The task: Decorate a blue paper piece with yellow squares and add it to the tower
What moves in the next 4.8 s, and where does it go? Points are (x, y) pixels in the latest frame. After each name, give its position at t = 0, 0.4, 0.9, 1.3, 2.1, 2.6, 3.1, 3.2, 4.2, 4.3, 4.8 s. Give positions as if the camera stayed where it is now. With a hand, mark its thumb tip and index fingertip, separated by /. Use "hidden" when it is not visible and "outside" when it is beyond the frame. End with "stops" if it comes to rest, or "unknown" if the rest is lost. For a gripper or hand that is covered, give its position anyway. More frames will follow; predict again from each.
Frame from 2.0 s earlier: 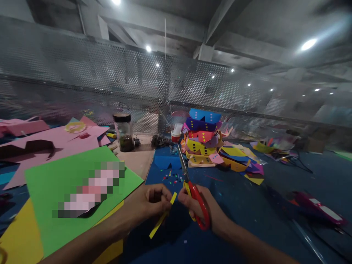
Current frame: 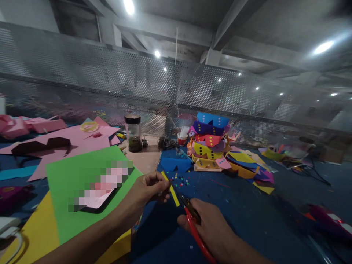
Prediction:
red-handled scissors: (188, 210) (188, 210) (188, 210) (188, 211) (197, 189) (195, 193) (198, 199) (195, 202) (192, 207) stops
yellow paper strip: (172, 189) (171, 190) (172, 190) (171, 190) (177, 221) (180, 208) (173, 183) (171, 180) stops
left hand: (173, 182)/(167, 186) (172, 182)/(166, 187) (173, 183)/(168, 187) (174, 182)/(168, 188) (181, 214)/(176, 208) (181, 212)/(178, 211) (174, 186)/(171, 188) (171, 183)/(169, 183) stops
right hand: (179, 219)/(192, 221) (179, 219)/(191, 221) (179, 219)/(191, 222) (179, 218)/(191, 222) (185, 202)/(188, 204) (184, 206)/(188, 207) (190, 206)/(197, 208) (189, 211)/(199, 213) (186, 215)/(198, 220) stops

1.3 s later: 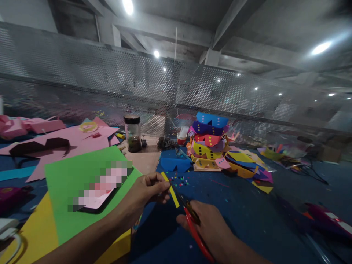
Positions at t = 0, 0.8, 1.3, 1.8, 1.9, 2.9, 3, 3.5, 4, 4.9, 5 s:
red-handled scissors: (188, 210) (197, 189) (194, 193) (198, 199) (194, 202) (191, 207) (191, 207) (191, 207) (192, 206) stops
yellow paper strip: (171, 190) (176, 220) (180, 208) (173, 183) (171, 180) (168, 179) (168, 179) (168, 180) (169, 179) stops
left hand: (173, 182)/(167, 188) (181, 214)/(175, 208) (181, 212)/(177, 211) (173, 186)/(170, 188) (171, 183)/(169, 183) (168, 181)/(168, 181) (168, 182)/(168, 181) (169, 182)/(168, 182) (169, 181)/(168, 183) stops
right hand: (179, 218)/(191, 222) (184, 202)/(187, 204) (184, 205)/(188, 207) (190, 205)/(196, 207) (188, 211)/(198, 213) (185, 215)/(197, 220) (186, 216)/(197, 221) (187, 215)/(197, 221) (188, 214)/(198, 221) (188, 211)/(198, 217) (188, 211)/(197, 215)

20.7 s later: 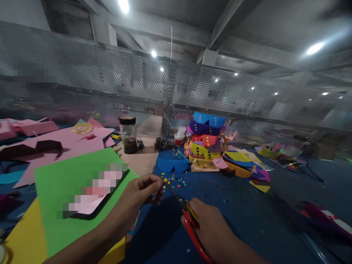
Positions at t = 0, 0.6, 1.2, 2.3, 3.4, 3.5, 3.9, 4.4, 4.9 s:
right hand: (189, 216)/(189, 219) (191, 218)/(190, 220) (192, 217)/(191, 221) (188, 217)/(190, 219) (193, 218)/(190, 221) (194, 219)/(191, 221) (196, 219)/(191, 220) (193, 218)/(191, 221) (187, 218)/(189, 218)

